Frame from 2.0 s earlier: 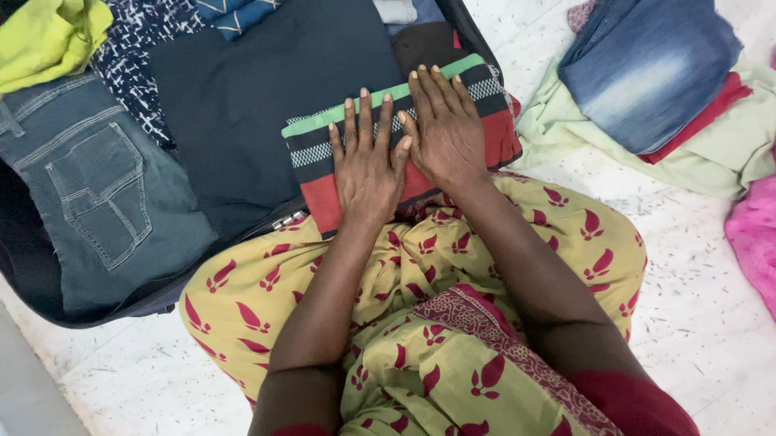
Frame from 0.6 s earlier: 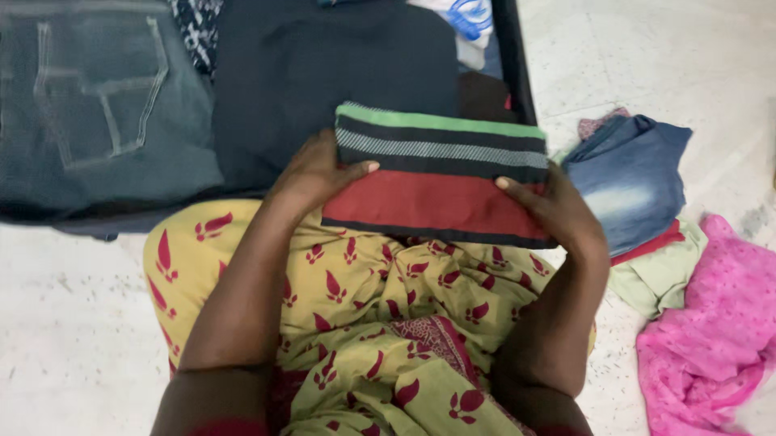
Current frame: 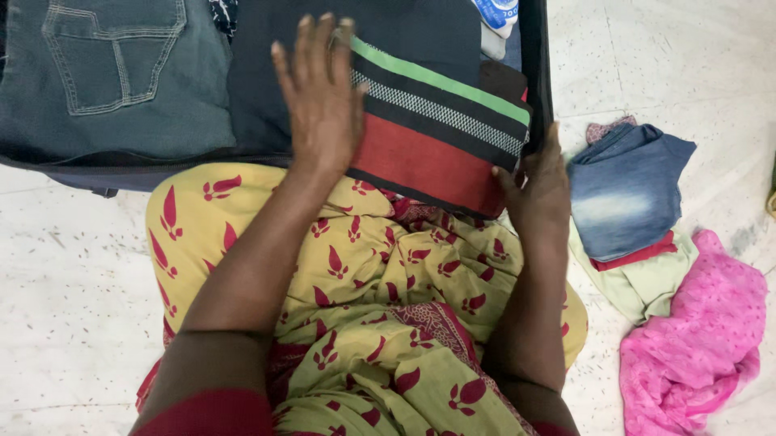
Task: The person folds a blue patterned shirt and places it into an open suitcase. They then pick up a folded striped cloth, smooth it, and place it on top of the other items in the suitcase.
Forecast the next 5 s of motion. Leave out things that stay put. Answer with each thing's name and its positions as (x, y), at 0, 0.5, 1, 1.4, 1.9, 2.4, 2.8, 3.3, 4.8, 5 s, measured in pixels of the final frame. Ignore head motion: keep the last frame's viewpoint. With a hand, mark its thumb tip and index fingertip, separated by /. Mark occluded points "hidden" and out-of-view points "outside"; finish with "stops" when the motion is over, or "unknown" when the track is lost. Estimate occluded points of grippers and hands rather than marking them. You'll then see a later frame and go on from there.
folded green, red and black striped cloth: (424, 125) (401, 120) (401, 120) (401, 120) (401, 120) (401, 120) (401, 120) (401, 120) (431, 109) (415, 108)
left hand: (371, 86)/(345, 23) (438, 149)/(441, 99) (429, 120)/(412, 69) (379, 89)/(360, 43) (387, 88)/(350, 31) (439, 126)/(436, 81) (396, 94)/(385, 51) (450, 144)/(448, 94) (333, 100)/(346, 97) (326, 98)/(336, 109)
right hand: (500, 171)/(559, 126) (429, 135)/(448, 99) (464, 129)/(485, 99) (482, 128)/(495, 104) (509, 132)/(534, 102) (454, 129)/(479, 99) (495, 132)/(514, 119) (456, 147)/(468, 111) (549, 165)/(531, 139) (547, 154)/(525, 148)

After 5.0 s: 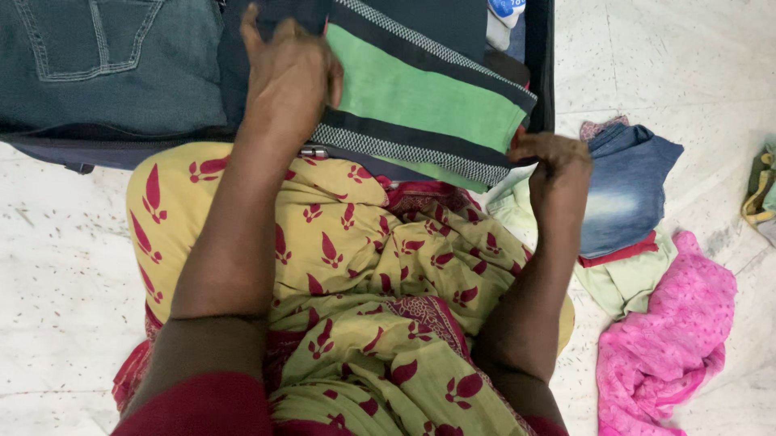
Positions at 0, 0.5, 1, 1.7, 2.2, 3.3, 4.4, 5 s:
left hand: (329, 80)/(339, 92) (419, 154)/(448, 105) (423, 164)/(421, 91) (413, 94)/(384, 16) (450, 116)/(442, 68) (449, 123)/(440, 74) (437, 105)/(418, 52) (454, 125)/(451, 84)
right hand: (542, 150)/(522, 143) (415, 151)/(455, 109) (439, 140)/(473, 109) (486, 125)/(526, 93) (444, 110)/(458, 76) (469, 113)/(503, 90) (487, 120)/(517, 96) (444, 117)/(464, 81)

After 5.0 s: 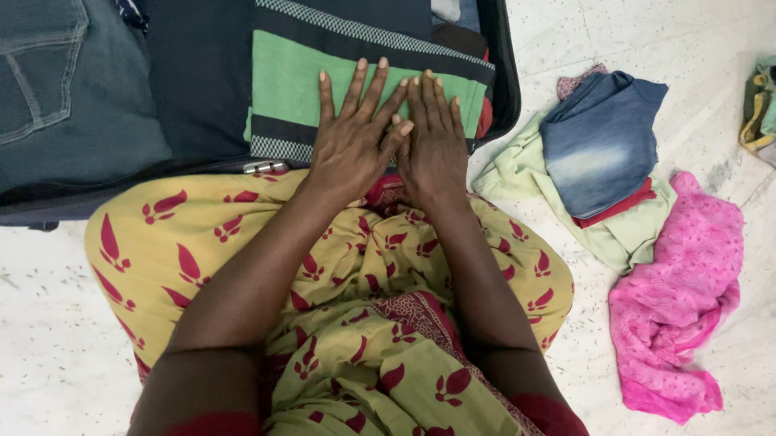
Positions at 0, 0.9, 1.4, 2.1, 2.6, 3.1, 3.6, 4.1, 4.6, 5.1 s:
left hand: (410, 129)/(402, 84) (408, 128)/(393, 71) (387, 107)/(359, 51) (354, 78)/(314, 26) (396, 118)/(388, 70) (395, 118)/(386, 69) (396, 112)/(383, 62) (399, 116)/(388, 64) (373, 114)/(354, 49) (350, 103)/(325, 45)
right hand: (399, 122)/(415, 79) (401, 119)/(429, 79) (418, 109)/(449, 76) (428, 108)/(461, 81) (390, 127)/(406, 88) (388, 127)/(412, 83) (384, 124)/(411, 76) (385, 127)/(415, 78) (436, 109)/(460, 77) (443, 108)/(467, 80)

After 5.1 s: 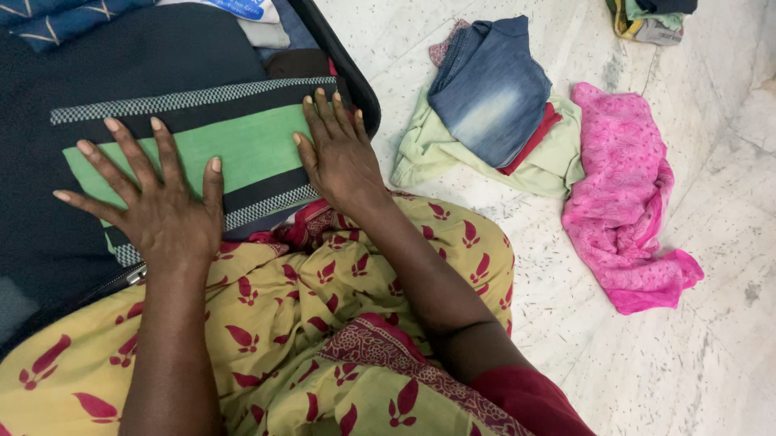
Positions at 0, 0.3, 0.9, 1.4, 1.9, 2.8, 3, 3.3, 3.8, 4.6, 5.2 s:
left hand: (214, 170)/(154, 133) (214, 172)/(154, 129) (308, 272)/(285, 190) (299, 400)/(293, 280) outside/(292, 302) (217, 373)/(249, 224) (226, 215)/(229, 139) (305, 181)/(251, 128) (262, 158)/(218, 116) (249, 213)/(171, 133) (232, 231)/(202, 164)
right hand: (298, 138)/(313, 100) (298, 138)/(313, 101) (302, 139)/(317, 101) (307, 138)/(321, 98) (307, 139)/(321, 98) (308, 136)/(321, 96) (296, 144)/(300, 98) (269, 162)/(268, 114) (275, 158)/(280, 112) (309, 187)/(311, 118) (334, 170)/(307, 129)

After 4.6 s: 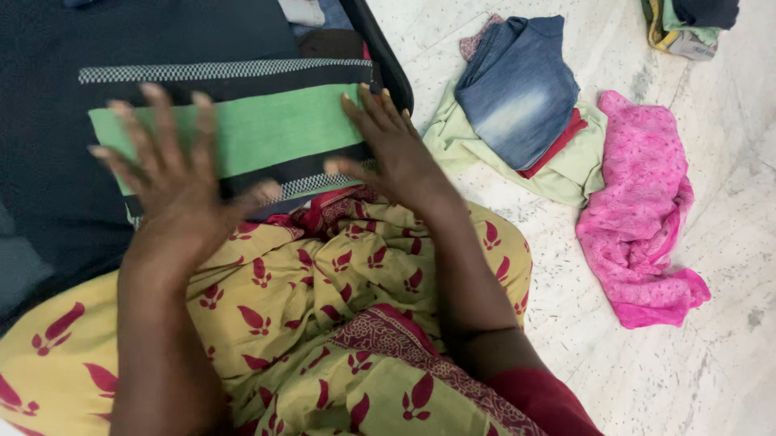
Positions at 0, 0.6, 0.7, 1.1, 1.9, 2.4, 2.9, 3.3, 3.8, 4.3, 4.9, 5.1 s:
folded green, red and black striped cloth: (236, 136) (247, 124) (250, 123) (249, 122) (264, 130) (268, 132) (264, 126) (264, 126) (270, 129) (268, 112) (271, 121) (268, 139)
left hand: (275, 190)/(202, 98) (253, 206)/(231, 134) (239, 200)/(224, 131) (206, 155)/(202, 113) (187, 189)/(240, 160) (191, 218)/(227, 183) (328, 169)/(289, 101) (245, 215)/(222, 108) (196, 204)/(213, 129) (234, 214)/(204, 142) (142, 86)/(117, 77) (157, 105)/(98, 80)
right hand: (335, 170)/(345, 98) (365, 155)/(344, 110) (372, 139)/(354, 101) (349, 159)/(340, 97) (364, 154)/(327, 141) (363, 192)/(328, 147) (302, 134)/(299, 84) (309, 135)/(307, 92) (325, 199)/(312, 150) (353, 135)/(352, 81) (359, 60)/(361, 43) (341, 87)/(343, 67)

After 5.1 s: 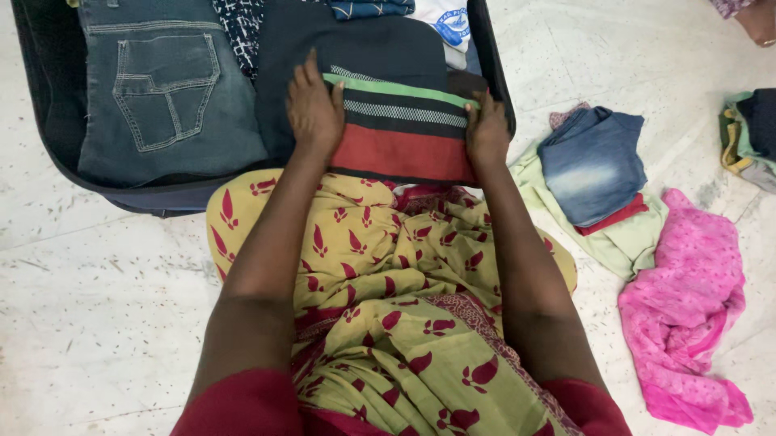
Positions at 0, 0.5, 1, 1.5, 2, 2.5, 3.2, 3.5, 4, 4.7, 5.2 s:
folded green, red and black striped cloth: (400, 128) (400, 118) (400, 118) (400, 118) (400, 118) (400, 118) (400, 118) (400, 118) (400, 118) (413, 117) (432, 119)
left hand: (344, 78)/(317, 54) (408, 126)/(404, 89) (341, 78)/(331, 47) (411, 114)/(406, 85) (341, 73)/(326, 40) (411, 111)/(404, 79) (354, 73)/(328, 33) (420, 115)/(412, 81) (371, 66)/(359, 37) (386, 68)/(376, 26) (352, 132)/(367, 133)
right hand: (471, 101)/(478, 87) (394, 120)/(411, 88) (462, 108)/(476, 89) (416, 117)/(427, 88) (476, 115)/(491, 97) (425, 112)/(438, 81) (468, 111)/(486, 89) (421, 117)/(428, 85) (449, 97)/(481, 71) (470, 129)/(488, 99) (497, 164)/(490, 150)

